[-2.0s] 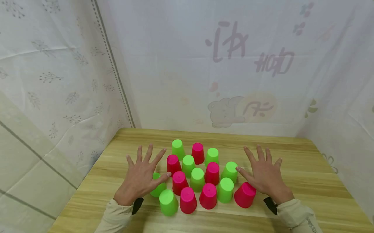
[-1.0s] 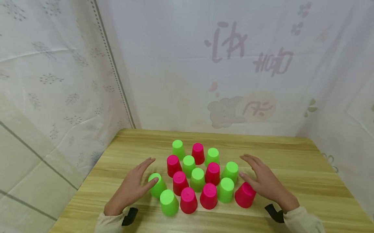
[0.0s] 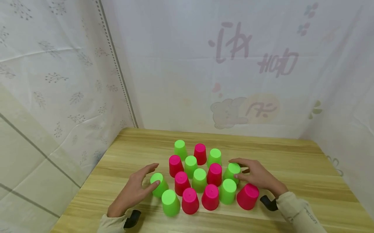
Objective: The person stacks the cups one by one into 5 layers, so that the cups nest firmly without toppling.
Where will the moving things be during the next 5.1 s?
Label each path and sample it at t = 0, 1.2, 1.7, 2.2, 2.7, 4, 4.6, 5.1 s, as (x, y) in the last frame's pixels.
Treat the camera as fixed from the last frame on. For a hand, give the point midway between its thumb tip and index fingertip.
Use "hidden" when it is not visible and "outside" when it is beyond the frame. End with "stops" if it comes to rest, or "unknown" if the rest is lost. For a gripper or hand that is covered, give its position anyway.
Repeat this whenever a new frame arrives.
green plastic cup: (233, 172) (233, 152) (231, 142) (234, 137) stops
left hand: (154, 174) (154, 171) (155, 170) (155, 167) (155, 167) (164, 144) (170, 141) (176, 145)
right hand: (227, 171) (228, 147) (226, 137) (230, 131) (231, 130) (243, 137) (237, 162) (238, 181)

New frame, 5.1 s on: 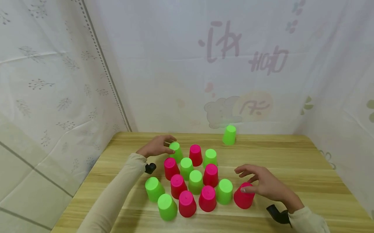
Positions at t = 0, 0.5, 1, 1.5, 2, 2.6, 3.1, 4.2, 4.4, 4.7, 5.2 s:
green plastic cup: (176, 151) (177, 151) (183, 144) (199, 135) (207, 135) (215, 135) (218, 134) (212, 136) stops
pink plastic cup: (244, 195) (244, 195) (244, 195) (244, 195) (244, 195) (244, 195) (244, 195) (242, 190) (240, 185) (236, 173) (227, 152)
left hand: (171, 148) (172, 148) (179, 140) (195, 132) (204, 131) (211, 131) (211, 131) (202, 129) (198, 132) (184, 135) (170, 145)
right hand: (234, 181) (239, 189) (240, 191) (241, 192) (242, 192) (242, 191) (241, 191) (238, 186) (235, 180) (233, 169) (224, 149)

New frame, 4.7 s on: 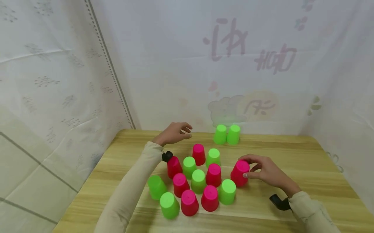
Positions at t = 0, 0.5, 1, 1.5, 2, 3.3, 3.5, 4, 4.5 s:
pink plastic cup: (240, 173) (231, 153) (219, 139) (207, 137) stops
green plastic cup: (157, 187) (157, 187) (157, 187) (157, 187) (157, 187) (157, 187) (157, 187) (157, 187) (156, 175)
left hand: (187, 134) (173, 144) (158, 158) (151, 166) (153, 169) (151, 179) (149, 182) (151, 185) (149, 171)
right hand: (237, 169) (228, 149) (215, 135) (203, 132) (201, 132) (204, 129) (206, 126) (214, 128) (227, 146)

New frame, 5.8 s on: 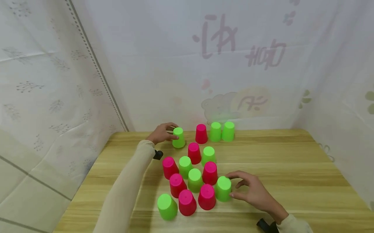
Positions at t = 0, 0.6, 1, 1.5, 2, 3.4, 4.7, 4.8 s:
green plastic cup: (178, 138) (185, 133) (190, 133) (189, 134) (179, 136) stops
green plastic cup: (223, 188) (223, 188) (223, 188) (223, 188) (221, 189) (220, 187) (198, 153) (194, 149)
left hand: (174, 133) (180, 130) (184, 129) (183, 130) (173, 134) (163, 165) stops
right hand: (223, 187) (216, 186) (216, 186) (215, 187) (215, 188) (215, 184) (194, 148) (190, 144)

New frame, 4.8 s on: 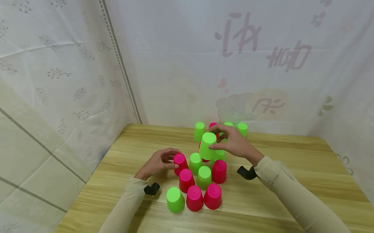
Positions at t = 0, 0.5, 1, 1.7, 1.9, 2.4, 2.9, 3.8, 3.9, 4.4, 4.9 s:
green plastic cup: (207, 146) (193, 133) (185, 133) (185, 135) (186, 135) stops
pink plastic cup: (181, 164) (181, 164) (181, 164) (181, 164) (181, 164) (181, 164) (181, 164) (180, 164) (178, 163) (179, 145) (187, 123)
left hand: (175, 160) (176, 161) (176, 160) (176, 161) (176, 161) (176, 161) (176, 162) (174, 160) (173, 158) (173, 140) (180, 118)
right hand: (204, 141) (187, 127) (178, 129) (178, 130) (180, 130) (181, 129) (182, 125) (192, 122) (197, 124) (225, 153) (229, 175)

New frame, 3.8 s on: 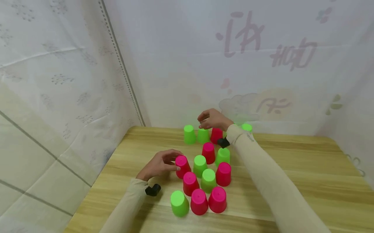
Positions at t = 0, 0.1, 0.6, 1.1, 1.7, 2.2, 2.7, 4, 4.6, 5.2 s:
pink plastic cup: (183, 166) (181, 165) (182, 147) (189, 125) (195, 122) stops
pink plastic cup: (223, 174) (223, 174) (223, 174) (223, 174) (223, 174) (223, 174) (225, 173) (224, 168) (220, 152) (214, 128)
left hand: (177, 162) (176, 161) (175, 142) (182, 120) (190, 115) (190, 116) (180, 127) (187, 180) stops
right hand: (194, 123) (200, 125) (229, 155) (233, 178) (229, 179) (226, 174) (221, 170) (219, 162) (215, 143) (209, 119)

